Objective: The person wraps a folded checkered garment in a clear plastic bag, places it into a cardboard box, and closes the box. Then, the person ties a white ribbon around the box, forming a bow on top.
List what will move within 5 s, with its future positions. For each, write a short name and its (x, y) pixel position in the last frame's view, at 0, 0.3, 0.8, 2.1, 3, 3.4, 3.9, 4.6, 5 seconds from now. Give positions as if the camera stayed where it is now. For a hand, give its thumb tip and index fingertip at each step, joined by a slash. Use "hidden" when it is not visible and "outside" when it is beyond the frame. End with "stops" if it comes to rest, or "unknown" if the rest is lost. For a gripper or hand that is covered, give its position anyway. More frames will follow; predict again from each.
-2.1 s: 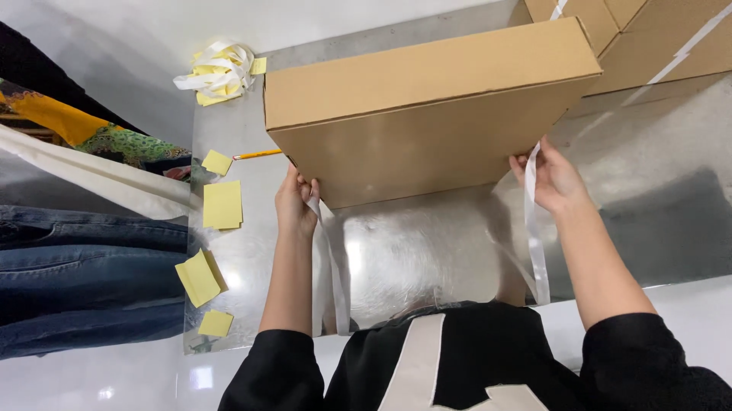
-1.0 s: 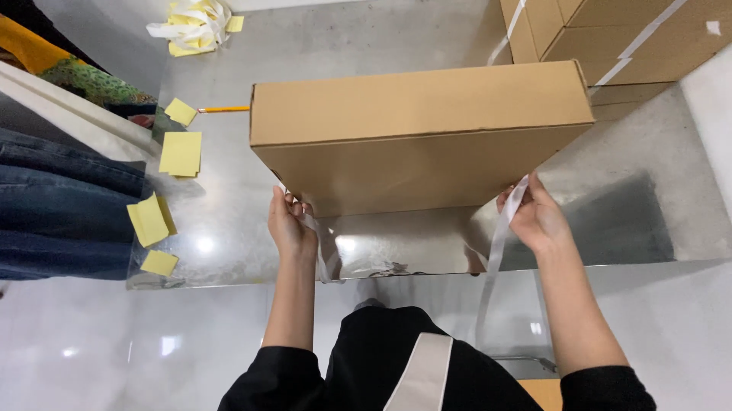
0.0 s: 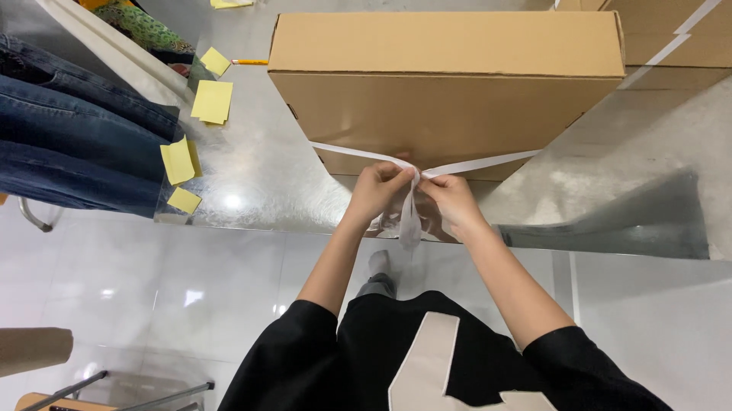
white ribbon: (415, 175) (430, 177) (429, 182) (411, 198) (403, 170) (405, 162) (415, 157) (426, 149) (420, 146)
left hand: (419, 171)/(413, 176) (434, 177)/(429, 187) (431, 189)/(429, 198) (401, 193)/(408, 182) (359, 168)/(358, 174) outside outside (430, 115)/(413, 117) (427, 45)/(386, 43)
right hand: (415, 181)/(416, 181) (408, 201)/(405, 194) (439, 181)/(440, 174) (412, 200)/(421, 207) (426, 168)/(427, 173) (426, 169)/(429, 185) (430, 164)/(430, 178) (440, 156)/(433, 160) (431, 158)/(423, 164)

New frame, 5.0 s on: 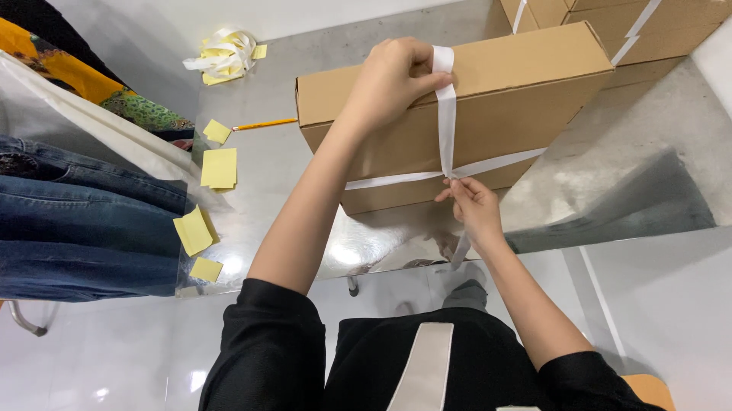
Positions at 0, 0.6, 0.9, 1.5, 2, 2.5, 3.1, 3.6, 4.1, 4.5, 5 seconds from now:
brown cardboard box: (452, 116) (452, 116) (452, 116) (461, 121) (474, 110) (437, 138) (427, 203) (430, 174) (440, 158) stops
white ribbon: (448, 169) (432, 166) (432, 166) (437, 175) (438, 176) (378, 213) (416, 156) (426, 148) (438, 147) stops
left hand: (446, 79)/(412, 84) (431, 58)/(417, 71) (423, 63)/(413, 28) (466, 143)/(438, 84) (459, 139)/(442, 49) (333, 166)/(351, 55) (411, 230)/(422, 197) (418, 224)/(434, 216) (433, 204)/(433, 197) (433, 186)/(422, 173) (428, 180)/(421, 181)
right hand: (454, 179)/(446, 187) (422, 180)/(414, 189) (422, 179)/(413, 187) (422, 184)/(414, 194) (422, 207)/(414, 211) (453, 161)/(453, 144) (462, 66)/(442, 65) (441, 139)/(444, 145) (444, 239)/(453, 242) (428, 266)/(427, 260) (441, 200)/(455, 206)

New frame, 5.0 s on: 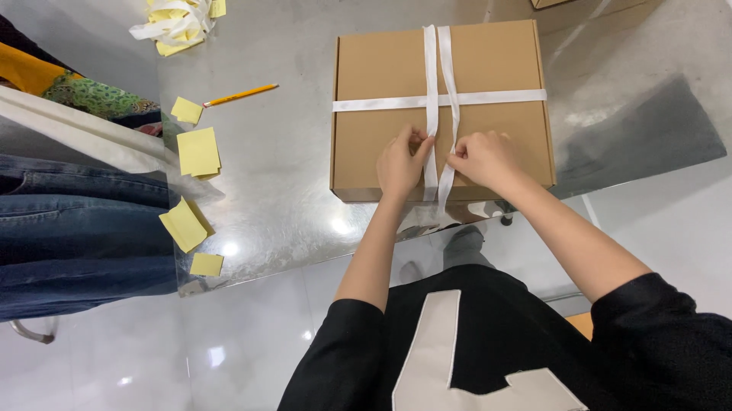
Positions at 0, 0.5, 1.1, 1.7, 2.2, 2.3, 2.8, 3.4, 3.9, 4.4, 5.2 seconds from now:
left hand: (433, 139)/(424, 141) (430, 137)/(423, 133) (429, 132)/(419, 130) (433, 124)/(427, 127) (432, 121)/(428, 123) (432, 121)/(427, 123) (433, 124)/(428, 125) (437, 142)/(433, 138) (440, 136)/(437, 132) (437, 130)/(432, 120) (439, 135)/(438, 129)
right hand: (447, 159)/(462, 164) (443, 190)/(456, 188) (431, 56)/(421, 63) (440, 4)/outside (442, 28)/(437, 21) (441, 33)/(434, 23) (451, 30)/(439, 25) (457, 45)/(446, 37) (450, 131)/(448, 132) (451, 161)/(453, 163) (464, 178)/(459, 177)

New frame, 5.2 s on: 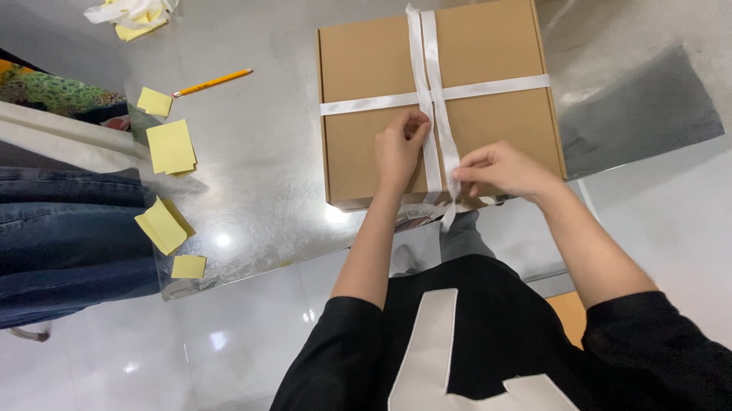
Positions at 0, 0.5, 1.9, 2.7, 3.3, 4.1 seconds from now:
white ribbon: (431, 96) (423, 97) (412, 98) (416, 97) stops
left hand: (427, 127)/(425, 121) (422, 123)/(425, 120) (421, 121)/(416, 110) (424, 117)/(414, 101) (429, 125)/(426, 105) (410, 116)/(409, 102)
right hand: (453, 175)/(448, 174) (473, 28)/(470, 33) (429, 55)/(440, 49) (428, 58)/(435, 51) (421, 83)/(432, 75) (431, 114)/(436, 111)

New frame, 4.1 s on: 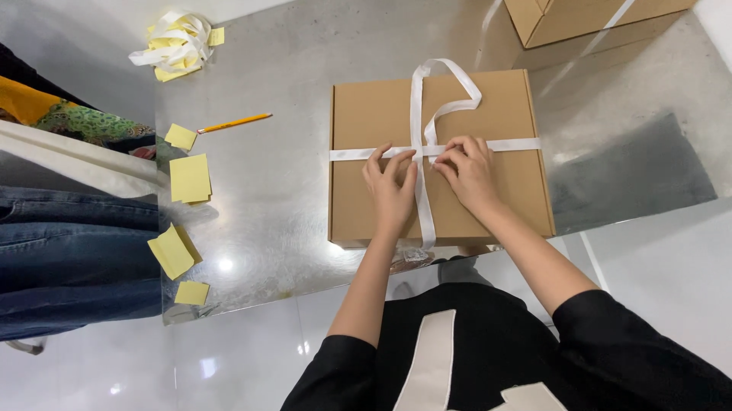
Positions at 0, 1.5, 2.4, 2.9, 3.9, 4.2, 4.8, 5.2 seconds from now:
left hand: (414, 167)/(414, 154) (428, 191)/(419, 190) (399, 191)/(407, 177) (422, 185)/(424, 169) (417, 102)/(412, 103) (429, 74)/(409, 51) (428, 100)/(419, 97) (445, 174)/(424, 163)
right hand: (435, 164)/(439, 162) (443, 187)/(439, 177) (448, 215)/(427, 210) (440, 213)/(422, 204) (443, 156)/(440, 137) (418, 92)/(440, 104) (418, 131)/(422, 128) (419, 126)/(422, 127)

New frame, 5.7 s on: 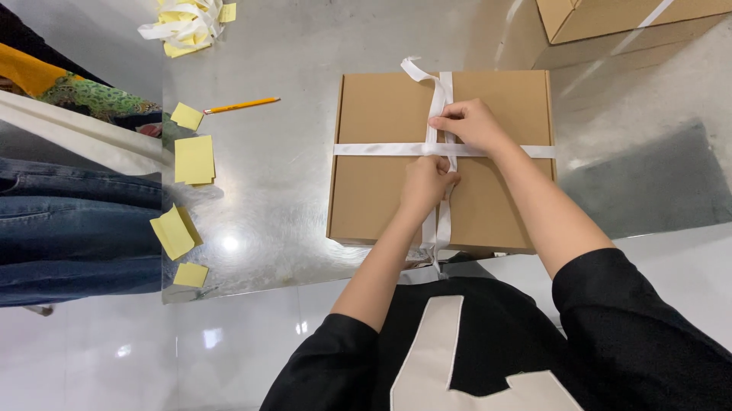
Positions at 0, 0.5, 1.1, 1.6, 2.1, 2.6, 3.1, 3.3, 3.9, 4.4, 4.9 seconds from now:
white ribbon: (438, 148) (438, 151) (441, 158) (460, 194) (467, 191) (465, 193) (458, 191) (455, 199) (461, 194) (457, 205) (458, 199)
left hand: (457, 180)/(448, 174) (455, 170)/(445, 170) (436, 169)/(429, 173) (433, 202)/(455, 199) (439, 198)/(463, 189) (441, 203)/(461, 199) (440, 199)/(430, 203) (434, 203)/(428, 201) (463, 160)/(464, 170) (460, 187)/(461, 191) (461, 197)/(469, 187)
right hand: (431, 125)/(435, 128) (432, 121)/(437, 127) (464, 119)/(458, 127) (488, 187)/(483, 195) (594, 196)/(596, 203) (493, 203)/(505, 203) (497, 217)/(491, 225) (498, 216)/(494, 224) (479, 172)/(477, 184) (470, 193)/(460, 205) (461, 198)/(454, 194)

